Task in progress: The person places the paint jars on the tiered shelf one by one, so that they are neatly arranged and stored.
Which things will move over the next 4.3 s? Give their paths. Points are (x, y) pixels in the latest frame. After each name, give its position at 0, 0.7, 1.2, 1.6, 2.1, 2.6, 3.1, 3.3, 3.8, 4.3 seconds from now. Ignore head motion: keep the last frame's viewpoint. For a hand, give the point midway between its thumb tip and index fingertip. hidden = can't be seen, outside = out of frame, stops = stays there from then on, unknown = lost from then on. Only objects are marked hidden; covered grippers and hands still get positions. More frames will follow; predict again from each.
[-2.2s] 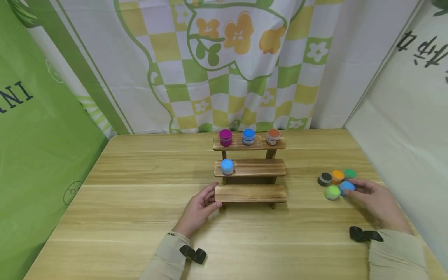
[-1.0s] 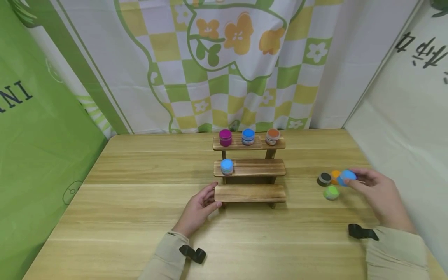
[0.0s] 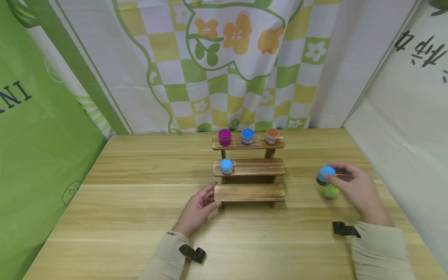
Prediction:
light blue paint jar: (326, 173) (314, 172) (308, 170) (303, 169) (293, 167) (286, 167) (278, 165) (276, 164) (266, 163) (257, 163)
right hand: (327, 170) (316, 169) (309, 167) (304, 166) (295, 165) (287, 164) (280, 162) (278, 161) (268, 160) (260, 160)

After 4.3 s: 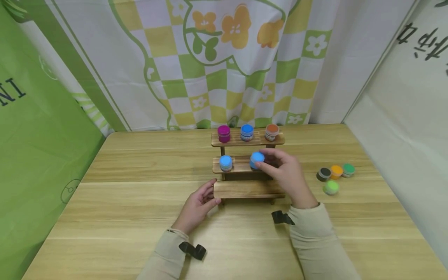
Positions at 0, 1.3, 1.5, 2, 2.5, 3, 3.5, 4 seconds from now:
right hand: (260, 157) (252, 159) (252, 159) (255, 160) (262, 160) (265, 161) (272, 162) (279, 162)

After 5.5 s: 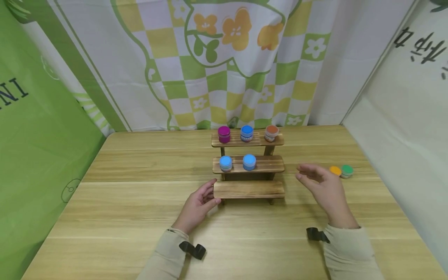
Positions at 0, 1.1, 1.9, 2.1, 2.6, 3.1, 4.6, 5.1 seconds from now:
lime green paint jar: (330, 187) (330, 187) (330, 187) (330, 187) (331, 188) (332, 185) (312, 180) (304, 175)
right hand: (299, 170) (319, 174) (330, 178) (329, 181) (331, 182) (333, 179) (313, 174) (305, 170)

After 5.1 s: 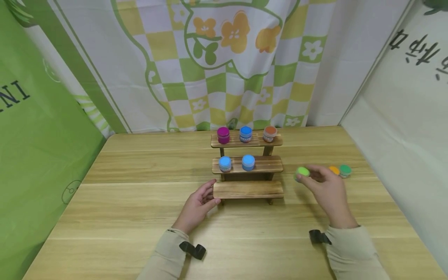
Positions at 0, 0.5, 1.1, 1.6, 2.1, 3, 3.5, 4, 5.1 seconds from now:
lime green paint jar: (302, 174) (295, 169) (286, 164) (278, 162) (274, 161) stops
right hand: (303, 170) (294, 164) (286, 160) (279, 159) (275, 157) (274, 158) (278, 161) (282, 163) (297, 167)

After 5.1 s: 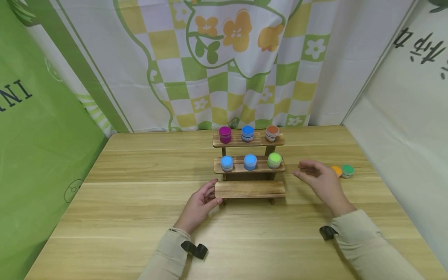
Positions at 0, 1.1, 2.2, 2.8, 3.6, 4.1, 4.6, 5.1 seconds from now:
right hand: (299, 167) (326, 167) (344, 160) (346, 164) stops

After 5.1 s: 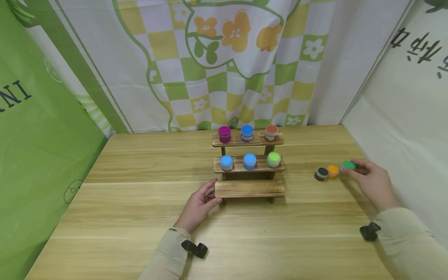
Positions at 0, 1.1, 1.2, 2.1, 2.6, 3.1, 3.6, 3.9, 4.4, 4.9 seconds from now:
emerald green paint jar: (347, 168) (326, 170) (324, 171) (309, 177) (298, 181) (284, 182) (272, 183) (267, 183) (258, 184) (251, 184)
right hand: (347, 163) (327, 167) (325, 168) (310, 175) (299, 178) (285, 179) (273, 181) (268, 181) (259, 183) (252, 183)

